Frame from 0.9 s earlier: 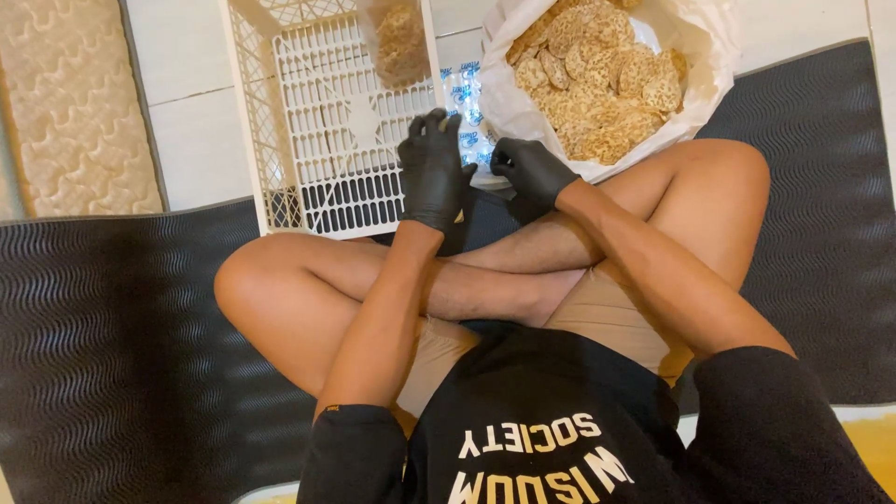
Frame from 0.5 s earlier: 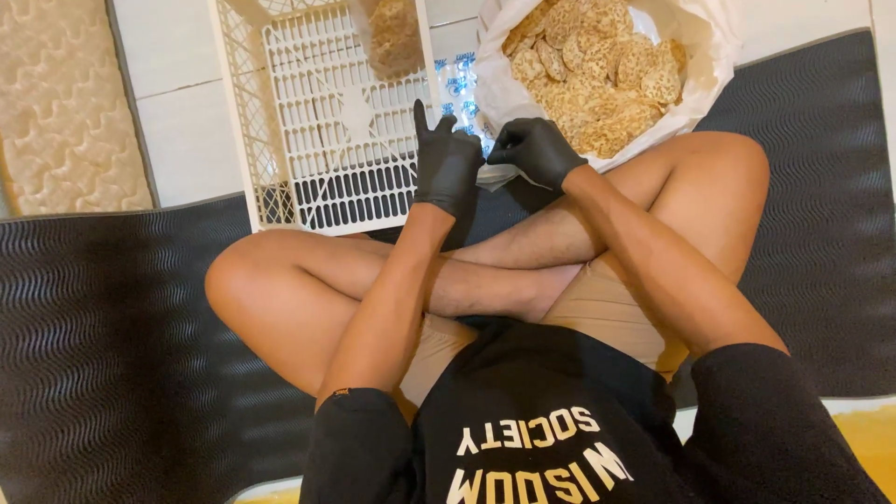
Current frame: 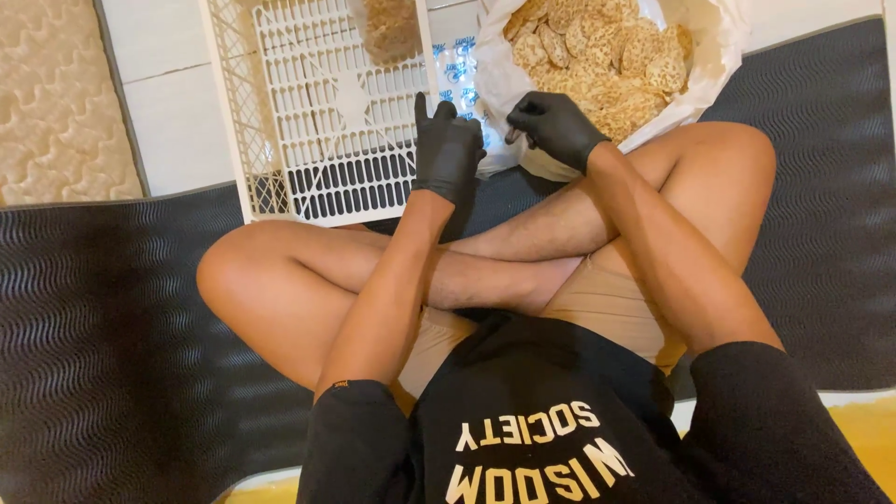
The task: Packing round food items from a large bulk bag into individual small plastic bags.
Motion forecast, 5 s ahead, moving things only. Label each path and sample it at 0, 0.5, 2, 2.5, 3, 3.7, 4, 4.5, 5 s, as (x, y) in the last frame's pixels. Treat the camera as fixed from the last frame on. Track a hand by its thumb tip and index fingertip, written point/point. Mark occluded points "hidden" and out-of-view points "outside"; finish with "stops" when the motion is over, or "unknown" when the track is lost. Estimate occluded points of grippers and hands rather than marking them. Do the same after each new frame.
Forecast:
small empty clear plastic bag: (493, 146) (494, 140) (447, 102) (444, 109) (441, 110) (445, 102) (447, 108) (469, 115) (475, 111)
left hand: (477, 148)/(472, 142) (483, 137)/(474, 136) (400, 75)/(397, 54) (383, 67)/(385, 61) (386, 67)/(384, 61) (376, 59)/(384, 51) (395, 73)/(391, 68) (435, 104)/(437, 103) (441, 91)/(439, 90)
right hand: (511, 115)/(515, 123) (516, 126)/(508, 121) (500, 79)/(483, 66) (506, 93)/(499, 92) (507, 108)/(504, 105) (511, 100)/(508, 93) (514, 94)/(506, 95) (524, 87)/(520, 94) (524, 91)/(522, 91)

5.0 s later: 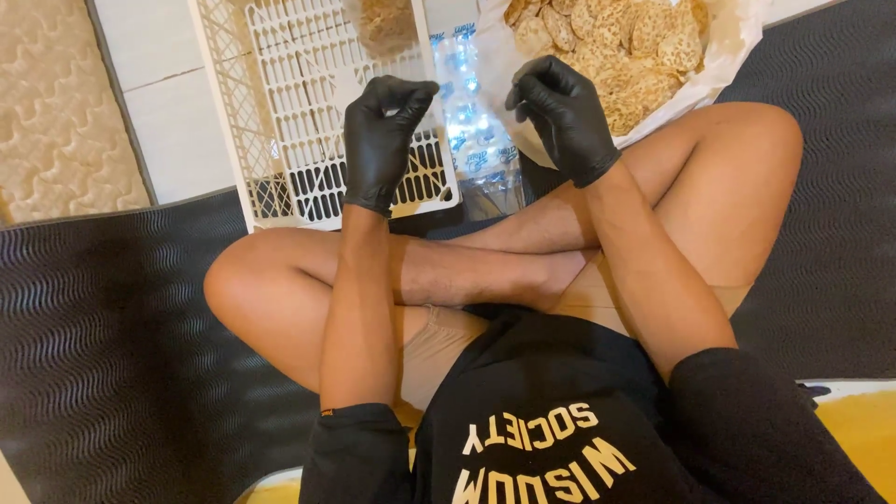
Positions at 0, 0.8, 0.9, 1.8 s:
left hand: (432, 94)/(431, 93) (461, 110)/(454, 87) (461, 113)/(448, 79) (435, 101)/(427, 82)
right hand: (523, 85)/(521, 86) (491, 125)/(485, 73) (491, 126)/(462, 98) (520, 92)/(521, 88)

